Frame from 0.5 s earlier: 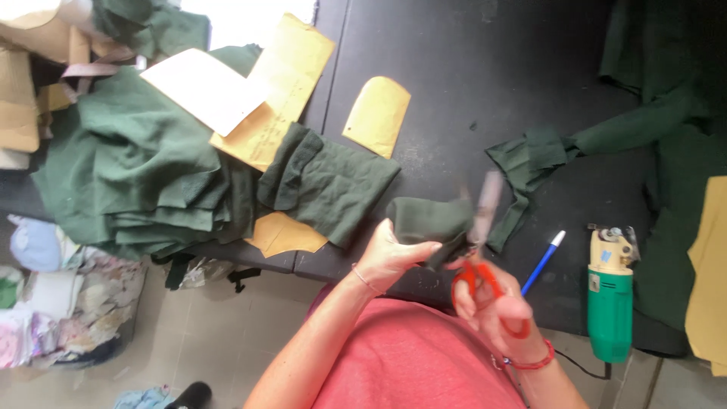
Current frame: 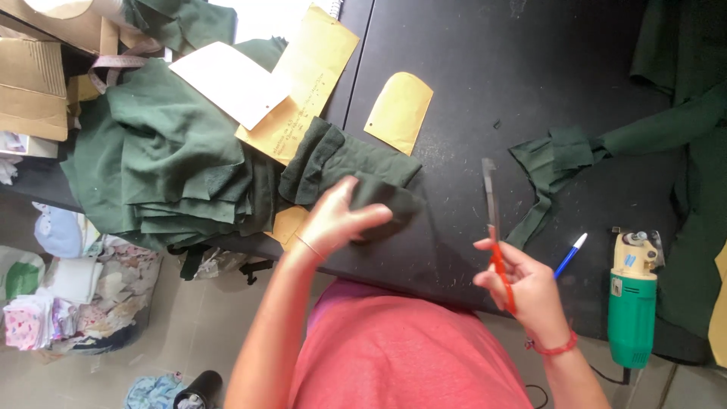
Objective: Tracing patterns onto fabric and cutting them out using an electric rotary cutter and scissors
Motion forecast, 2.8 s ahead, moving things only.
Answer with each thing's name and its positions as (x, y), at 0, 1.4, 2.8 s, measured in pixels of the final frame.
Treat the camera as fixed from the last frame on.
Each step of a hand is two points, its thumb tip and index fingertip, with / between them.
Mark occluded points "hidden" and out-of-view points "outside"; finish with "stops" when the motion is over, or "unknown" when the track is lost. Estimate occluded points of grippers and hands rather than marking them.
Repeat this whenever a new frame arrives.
orange-handled scissors: (496, 244) (421, 212) (421, 212)
small green cut fabric piece: (389, 204) (345, 183) (345, 183)
large green fabric with long trailing strip: (682, 125) outside (676, 79)
left hand: (385, 210)/(350, 177) (576, 152)/(569, 145) (467, 249)/(460, 248)
right hand: (473, 277)/(474, 249) (619, 307)/(668, 278) (678, 125)/(671, 122)

